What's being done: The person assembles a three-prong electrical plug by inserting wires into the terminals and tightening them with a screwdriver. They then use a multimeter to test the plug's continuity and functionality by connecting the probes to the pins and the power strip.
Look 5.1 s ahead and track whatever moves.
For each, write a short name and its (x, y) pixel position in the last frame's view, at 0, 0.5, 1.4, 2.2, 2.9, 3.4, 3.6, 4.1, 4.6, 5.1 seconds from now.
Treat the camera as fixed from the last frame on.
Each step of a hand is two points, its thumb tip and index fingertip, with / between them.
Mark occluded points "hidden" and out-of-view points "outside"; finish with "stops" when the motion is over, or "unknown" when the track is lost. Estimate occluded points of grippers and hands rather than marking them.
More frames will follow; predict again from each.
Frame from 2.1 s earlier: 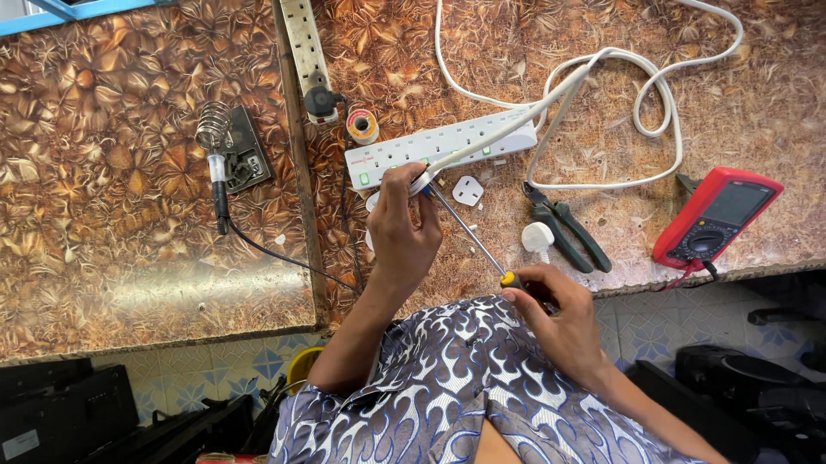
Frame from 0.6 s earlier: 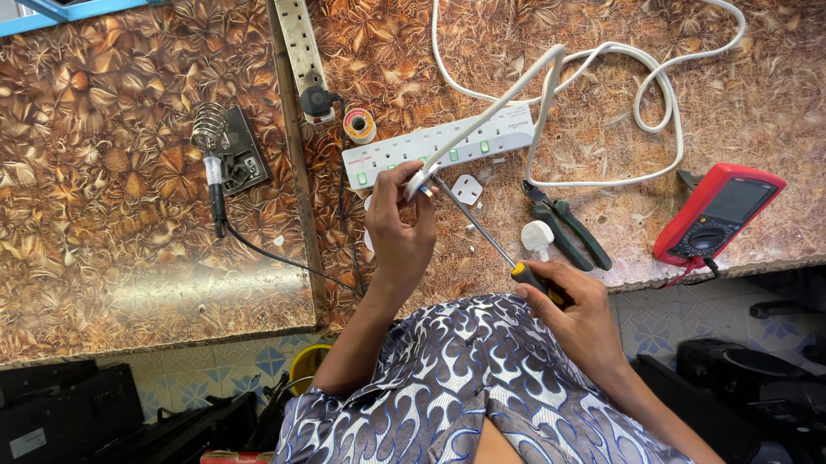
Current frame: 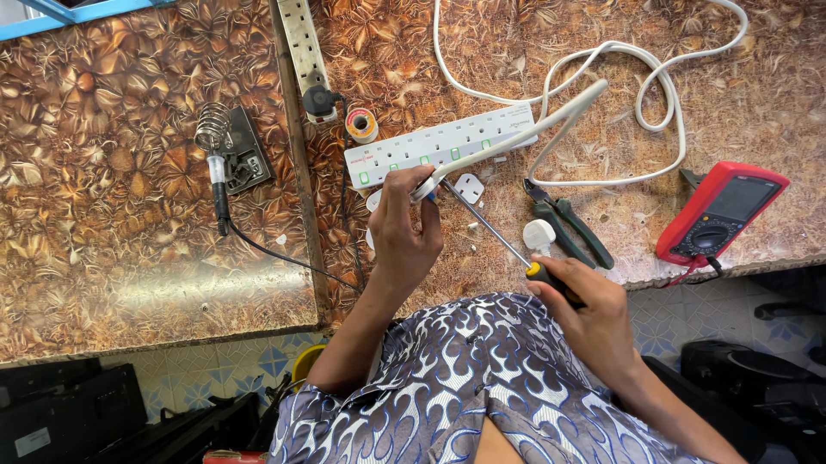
yellow and black screwdriver: (533, 269) (530, 269) (532, 285) (532, 286) (518, 279) (521, 277) (521, 277) (521, 277) (524, 280) (520, 296)
left hand: (426, 191)/(429, 165) (425, 194)/(426, 176) (434, 196)/(437, 179) (431, 201)/(430, 182) (427, 201)/(426, 179) (424, 201)/(421, 180) (426, 201)/(424, 179) (426, 200)/(423, 177) (424, 200)/(430, 177) (428, 200)/(436, 176)
right hand: (529, 284)/(532, 258) (526, 284)/(542, 271) (546, 281)/(520, 299) (547, 280)/(523, 289) (517, 289)/(526, 270) (520, 291)/(530, 271) (519, 289)/(529, 269) (518, 290)/(530, 269) (523, 295)/(537, 274) (533, 290)/(512, 298)

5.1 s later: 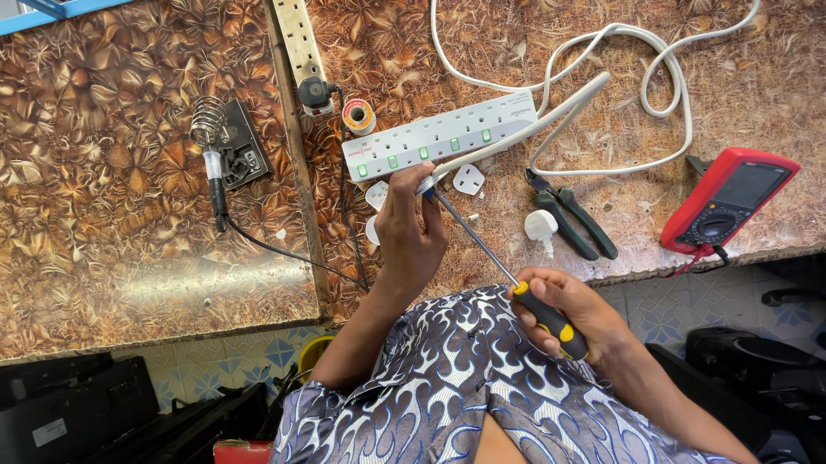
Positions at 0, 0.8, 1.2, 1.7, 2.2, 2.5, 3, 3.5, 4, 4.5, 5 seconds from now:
yellow and black screwdriver: (520, 289) (514, 292) (508, 296) (534, 301) (516, 240) (515, 233) (520, 238) (515, 234) (500, 206) (485, 261) (477, 269)
white three-pin plug with cable: (426, 183) (421, 184) (396, 185) (396, 215) (452, 241) (451, 232) (451, 226) (447, 225) (414, 186) (300, 179) (283, 207)
left hand: (424, 193)/(431, 169) (416, 194)/(407, 182) (400, 179)/(371, 171) (393, 212)/(343, 217) (449, 243)/(419, 248) (435, 222)/(443, 197) (444, 247)/(450, 186) (439, 235)/(448, 188) (389, 202)/(403, 173) (268, 200)/(297, 156) (245, 224)/(275, 191)
right hand: (533, 283)/(512, 291) (516, 308)/(517, 293) (517, 303)/(507, 299) (542, 325)/(527, 290) (492, 241)/(469, 219) (483, 228)/(469, 212) (482, 226)/(472, 208) (476, 224)/(467, 210) (472, 212)/(455, 197) (484, 278)/(490, 261) (448, 201)/(453, 172)

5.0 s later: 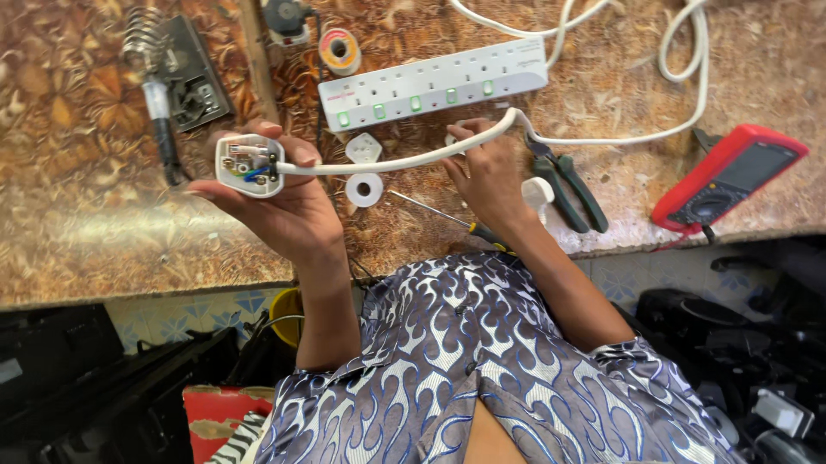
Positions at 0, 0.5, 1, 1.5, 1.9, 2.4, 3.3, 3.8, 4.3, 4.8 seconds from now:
white three-pin plug with cable: (250, 165) (236, 185) (260, 186) (434, 203) (442, 194) (426, 191) (423, 184) (418, 164) (430, 164) (433, 168)
white plug cover: (364, 150) (345, 155) (442, 281) (436, 199) (441, 190) (429, 183) (429, 182) (426, 159) (437, 161) (441, 165)
left hand: (201, 185)/(239, 143) (182, 204)/(221, 163) (208, 198)/(246, 163) (395, 171)/(451, 159) (405, 157)/(466, 169) (394, 153)/(431, 134) (412, 158)/(441, 129) (386, 143)/(423, 112) (399, 153)/(431, 119) (402, 161)/(432, 121)
right hand: (442, 161)/(450, 128) (355, 166)/(326, 156) (453, 285)/(441, 263) (450, 193)/(444, 166) (441, 169)/(425, 158) (426, 212)/(402, 157) (439, 205)/(411, 162) (442, 185)/(426, 157) (437, 194)/(439, 158) (448, 197)/(446, 161)

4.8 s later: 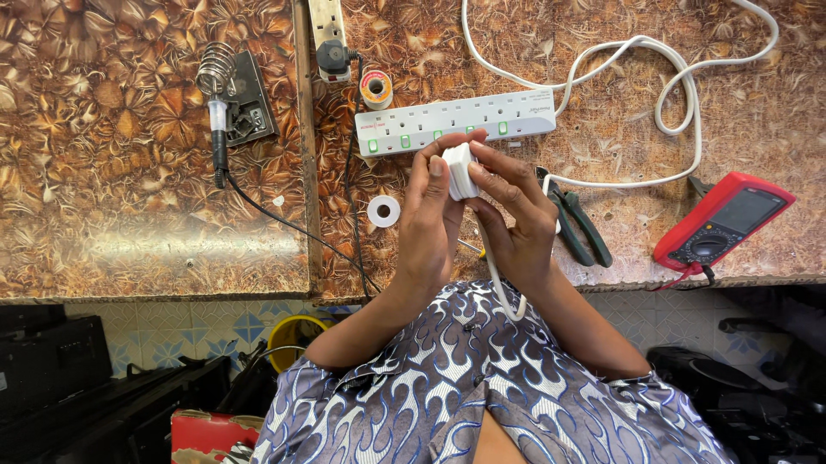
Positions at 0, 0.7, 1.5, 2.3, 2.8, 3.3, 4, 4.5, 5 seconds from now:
white three-pin plug with cable: (458, 173) (483, 230) (493, 226) (457, 186) (448, 177) (431, 175) (357, 208) (384, 205) (397, 206)
white plug cover: (465, 171) (488, 236) (492, 234) (457, 184) (446, 174) (433, 173) (354, 210) (379, 205) (392, 201)
left hand: (434, 163)/(459, 136) (511, 253)/(511, 160) (484, 243)/(473, 211) (452, 156)/(458, 139) (433, 145)/(452, 150) (401, 163)/(425, 146) (328, 191)/(366, 170) (342, 192)/(403, 169) (370, 199)/(422, 164)
right hand: (469, 199)/(470, 166) (499, 245)/(487, 199) (499, 240)/(502, 209) (482, 180)/(473, 165) (466, 191)/(450, 155) (433, 198)/(441, 170) (457, 166)/(458, 155) (430, 204)/(427, 200) (408, 209)/(415, 204)

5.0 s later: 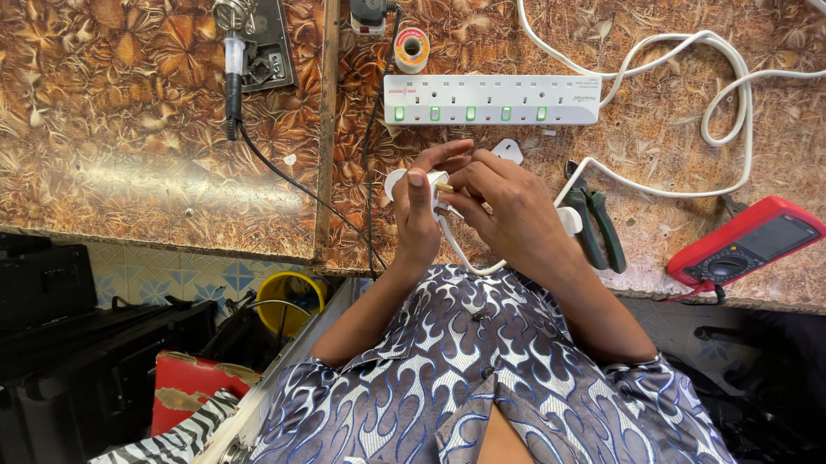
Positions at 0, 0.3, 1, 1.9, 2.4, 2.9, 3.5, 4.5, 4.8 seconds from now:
yellow and black screwdriver: (524, 254) (524, 254) (497, 236) (597, 217) (578, 228) (577, 236) (585, 214) (588, 218) (600, 219)
white three-pin plug with cable: (432, 188) (428, 186) (418, 194) (414, 184) (422, 194) (421, 190) (430, 186) (422, 164) (440, 165)
white plug cover: (427, 182) (421, 183) hidden hidden hidden (409, 186) (417, 182) (415, 163) (434, 165)
left hand: (407, 179)/(464, 144) (438, 167)/(467, 138) (410, 165)/(435, 173) (412, 149)/(424, 167) (425, 158)/(433, 179) (437, 163)/(445, 183) (446, 159)/(454, 181) (450, 146)/(451, 163) (468, 150)/(463, 166)
right hand: (444, 193)/(451, 189) (441, 190)/(450, 183) (509, 246)/(513, 246) (641, 270)/(702, 249) (656, 262)/(728, 247) (633, 277)/(676, 264) (673, 254)/(689, 202) (619, 279)/(687, 215) (642, 242)/(662, 271)

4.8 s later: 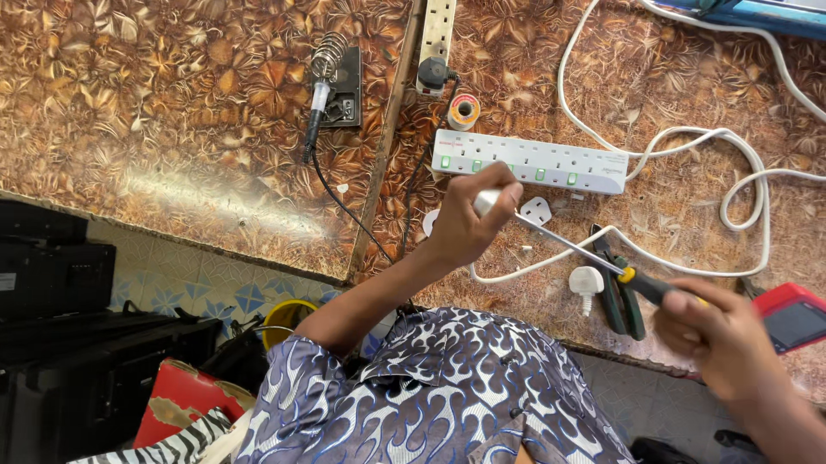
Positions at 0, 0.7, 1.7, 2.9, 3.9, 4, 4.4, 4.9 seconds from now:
yellow and black screwdriver: (626, 275) (615, 304) (623, 310) (622, 309) (612, 304) (613, 306) (607, 311) (649, 314)
white three-pin plug with cable: (492, 202) (516, 206) (509, 221) (504, 217) (487, 212) (490, 220) (495, 219) (465, 186)
white plug cover: (487, 201) (512, 205) (504, 219) (498, 215) (482, 209) (485, 217) (490, 217) hidden
left hand: (519, 191)/(512, 206) (543, 195)/(538, 210) (537, 214)/(526, 228) (537, 208)/(524, 222) (516, 206)/(505, 219) (519, 213)/(506, 227) (525, 212)/(510, 228) (468, 160)/(487, 173)
right hand: (666, 298)/(685, 329) (642, 323)/(604, 329) (656, 327)/(639, 324) (649, 318)/(646, 321) (615, 331)/(632, 305) (629, 340)/(634, 305) (640, 319)/(629, 320) (675, 347)/(674, 327)

